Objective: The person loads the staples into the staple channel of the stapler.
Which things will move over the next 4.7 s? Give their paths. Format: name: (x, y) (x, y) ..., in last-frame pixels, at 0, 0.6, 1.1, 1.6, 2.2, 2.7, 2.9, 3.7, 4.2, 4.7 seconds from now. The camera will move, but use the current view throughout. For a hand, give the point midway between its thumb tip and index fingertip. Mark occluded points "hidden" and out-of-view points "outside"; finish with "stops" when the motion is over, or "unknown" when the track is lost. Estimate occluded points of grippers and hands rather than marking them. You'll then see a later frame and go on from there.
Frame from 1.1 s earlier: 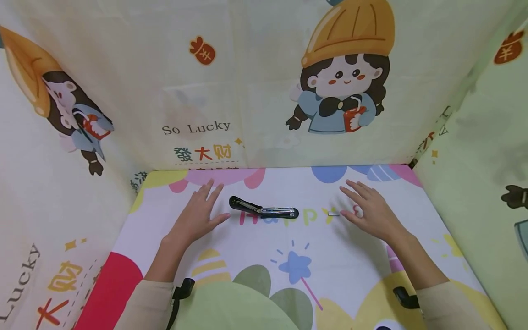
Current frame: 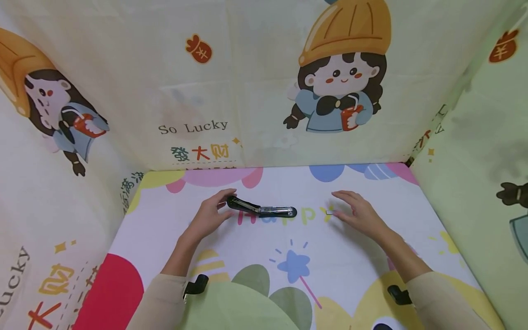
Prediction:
silver staple strip: (331, 213) (331, 213) (331, 214) (331, 212) (329, 212) (323, 209) (317, 207) (289, 205) (281, 207) (275, 209)
right hand: (335, 205) (332, 210) (331, 213) (331, 215) (329, 214) (322, 210) (317, 209) (288, 207) (279, 210) (273, 211)

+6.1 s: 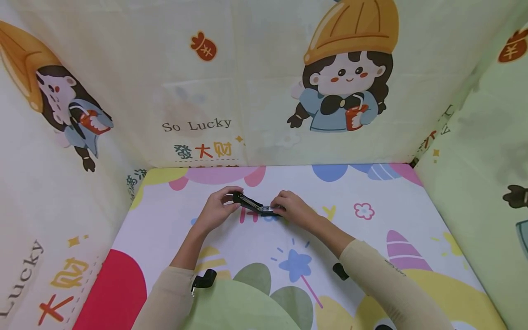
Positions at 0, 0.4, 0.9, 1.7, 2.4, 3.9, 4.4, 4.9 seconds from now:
right hand: (271, 212) (272, 213) (273, 213) (272, 214) (282, 215) (297, 212) stops

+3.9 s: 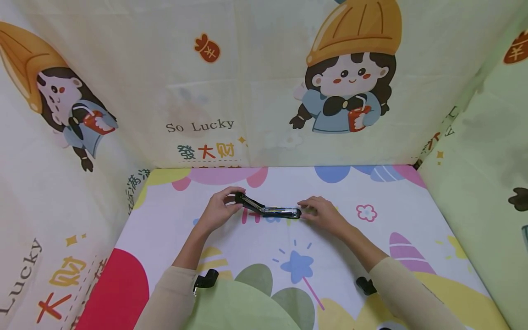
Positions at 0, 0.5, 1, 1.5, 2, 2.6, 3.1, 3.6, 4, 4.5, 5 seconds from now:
black stapler: (267, 210) (267, 210) (270, 210) (274, 209) (278, 207) (280, 208) (284, 208) (287, 209) stops
left hand: (242, 200) (243, 200) (250, 197) (260, 197) (272, 198) (283, 199) (289, 202) (294, 205) (296, 207) (296, 209) (291, 209)

